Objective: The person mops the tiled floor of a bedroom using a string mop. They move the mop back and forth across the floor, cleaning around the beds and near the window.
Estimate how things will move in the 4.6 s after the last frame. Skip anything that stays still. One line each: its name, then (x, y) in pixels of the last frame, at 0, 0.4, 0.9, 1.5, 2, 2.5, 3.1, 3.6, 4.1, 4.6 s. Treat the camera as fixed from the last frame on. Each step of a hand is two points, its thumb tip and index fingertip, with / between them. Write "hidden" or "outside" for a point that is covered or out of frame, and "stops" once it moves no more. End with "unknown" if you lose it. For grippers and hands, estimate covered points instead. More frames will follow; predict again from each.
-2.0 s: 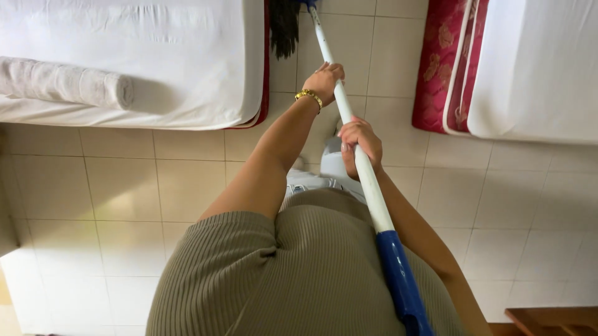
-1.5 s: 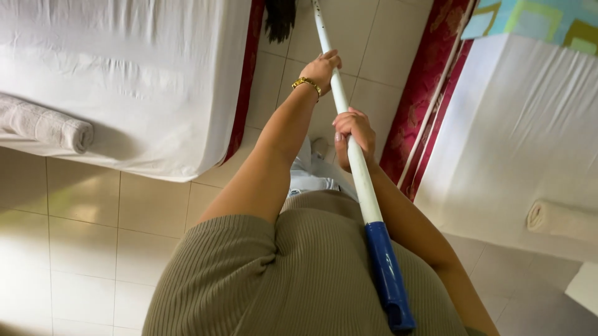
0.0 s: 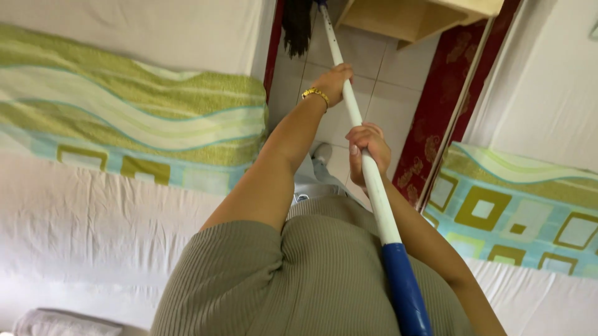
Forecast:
string mop with white and blue handle: (351, 103) (347, 57) (341, 97) (319, 155) (327, 91) (347, 106) (344, 114) (336, 150) (319, 212) (334, 259)
left hand: (344, 91)/(350, 81) (342, 56)/(348, 44) (341, 85)/(343, 77) (324, 132)/(321, 126) (329, 76)/(329, 71) (352, 98)/(346, 92) (338, 101)/(341, 96) (326, 124)/(333, 117) (311, 180)/(318, 173) (327, 220)/(335, 215)
right hand: (352, 140)/(356, 146) (342, 79)/(347, 88) (327, 133)/(333, 140) (313, 208)/(317, 214) (322, 121)/(325, 128) (347, 142)/(350, 150) (342, 158)/(344, 165) (338, 202)/(341, 202) (315, 272)/(318, 275) (330, 328)/(331, 329)

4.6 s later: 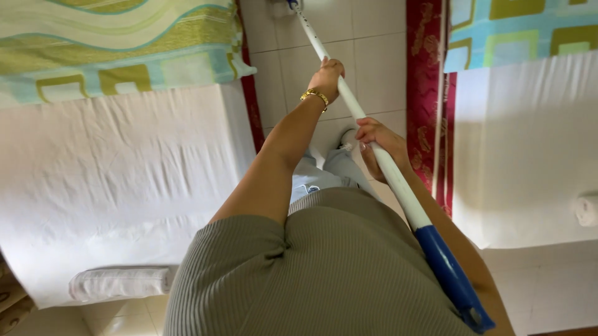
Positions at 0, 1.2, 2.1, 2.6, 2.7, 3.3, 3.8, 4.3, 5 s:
string mop with white and blue handle: (349, 100) outside (386, 98) (389, 113) (382, 97) (356, 49) (374, 86) (380, 63) (431, 83)
left hand: (334, 87)/(340, 77) outside (371, 84)/(379, 70) (386, 93)/(391, 80) (372, 87)/(381, 68) (337, 39)/(349, 33) (372, 79)/(374, 71) (377, 55)/(379, 47) (409, 72)/(421, 57)
right hand: (361, 142)/(362, 144) outside (396, 131)/(398, 127) (395, 147)/(397, 137) (391, 133)/(393, 127) (363, 73)/(366, 68) (379, 124)/(386, 118) (385, 93)/(392, 88) (449, 111)/(450, 109)

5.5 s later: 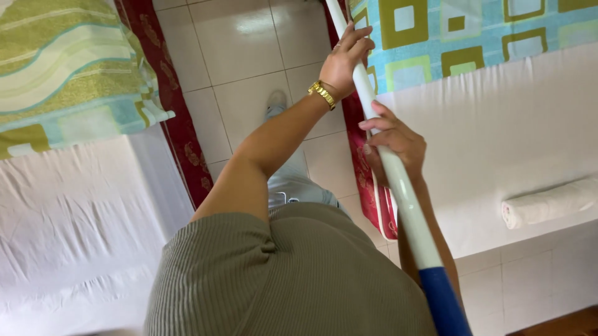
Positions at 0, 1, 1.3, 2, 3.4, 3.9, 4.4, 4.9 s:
string mop with white and blue handle: (364, 91) outside outside outside (312, 112) (342, 152) (376, 187) (273, 217)
left hand: (366, 52)/(370, 46) outside outside outside (313, 110)/(306, 106) (324, 132)/(332, 127) (367, 168)/(368, 162) (273, 195)/(265, 189)
right hand: (364, 137)/(374, 142) outside outside outside (329, 140)/(336, 140) (358, 191)/(362, 193) (385, 230)/(388, 233) (285, 260)/(288, 260)

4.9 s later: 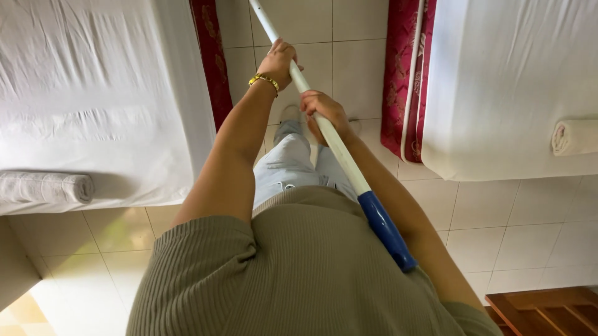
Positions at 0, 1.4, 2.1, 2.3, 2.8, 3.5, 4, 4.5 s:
string mop with white and blue handle: (300, 81) outside outside (452, 15) (467, 89) (361, 85) (339, 94) (445, 147)
left hand: (301, 70)/(293, 61) outside outside (432, 5)/outside (452, 52)/(442, 52) (350, 70)/(352, 63) (328, 76)/(327, 65) (430, 124)/(431, 116)
right hand: (309, 115)/(313, 115) outside/(449, 0) outside (483, 49)/(481, 49) (501, 142)/(496, 137) (366, 115)/(368, 117) (353, 125)/(357, 125) (456, 185)/(457, 186)

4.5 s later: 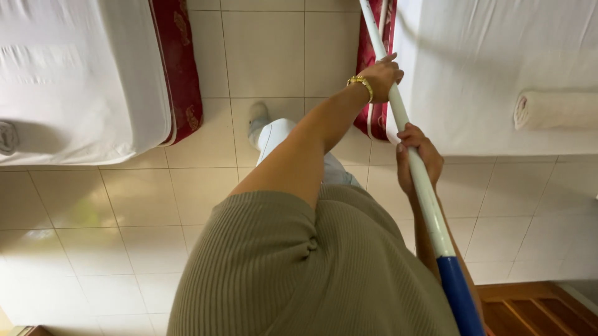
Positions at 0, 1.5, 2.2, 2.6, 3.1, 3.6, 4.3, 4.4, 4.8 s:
string mop with white and blue handle: (398, 108) (369, 157) (394, 172) (378, 109) (343, 82) (290, 146) (361, 230) (354, 234) (281, 245)
left hand: (390, 90)/(392, 82) (362, 133)/(370, 122) (386, 147)/(389, 142) (363, 89)/(379, 85) (340, 68)/(343, 57) (291, 126)/(286, 118) (358, 192)/(365, 189) (353, 201)/(359, 197) (288, 213)/(285, 205)
right hand: (399, 141)/(400, 142) (375, 202)/(375, 203) (404, 214)/(401, 214) (383, 145)/(381, 147) (336, 115)/(339, 114) (297, 195)/(300, 193) (351, 280)/(353, 280) (344, 285)/(347, 285) (276, 294)/(277, 295)

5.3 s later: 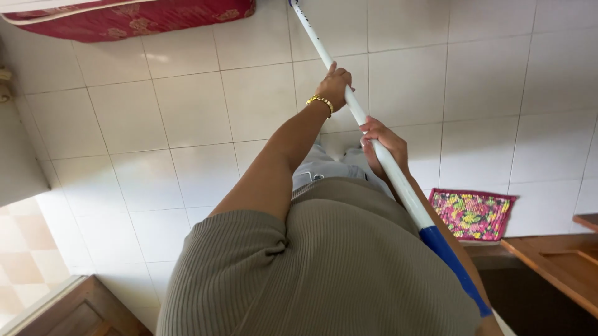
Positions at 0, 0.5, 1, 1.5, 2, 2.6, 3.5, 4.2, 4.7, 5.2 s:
string mop with white and blue handle: (355, 107) (463, 161) (474, 117) (495, 22) (486, 5) (423, 91) (351, 158) (529, 188) (485, 158) (450, 76)
left hand: (351, 91)/(348, 85) (452, 139)/(452, 135) (461, 103)/(460, 100) (465, 26)/(475, 21) (468, 8)/outside (414, 77)/(404, 72) (334, 141)/(336, 138) (506, 159)/(493, 153) (449, 127)/(447, 121) (414, 53)/(421, 40)
right hand: (364, 141)/(366, 140) (478, 199)/(479, 201) (499, 148)/(501, 150) (533, 37)/(532, 42) (510, 19)/(517, 14) (447, 123)/(450, 120) (381, 197)/(383, 191) (570, 242)/(577, 248) (537, 236)/(542, 225) (487, 117)/(490, 120)

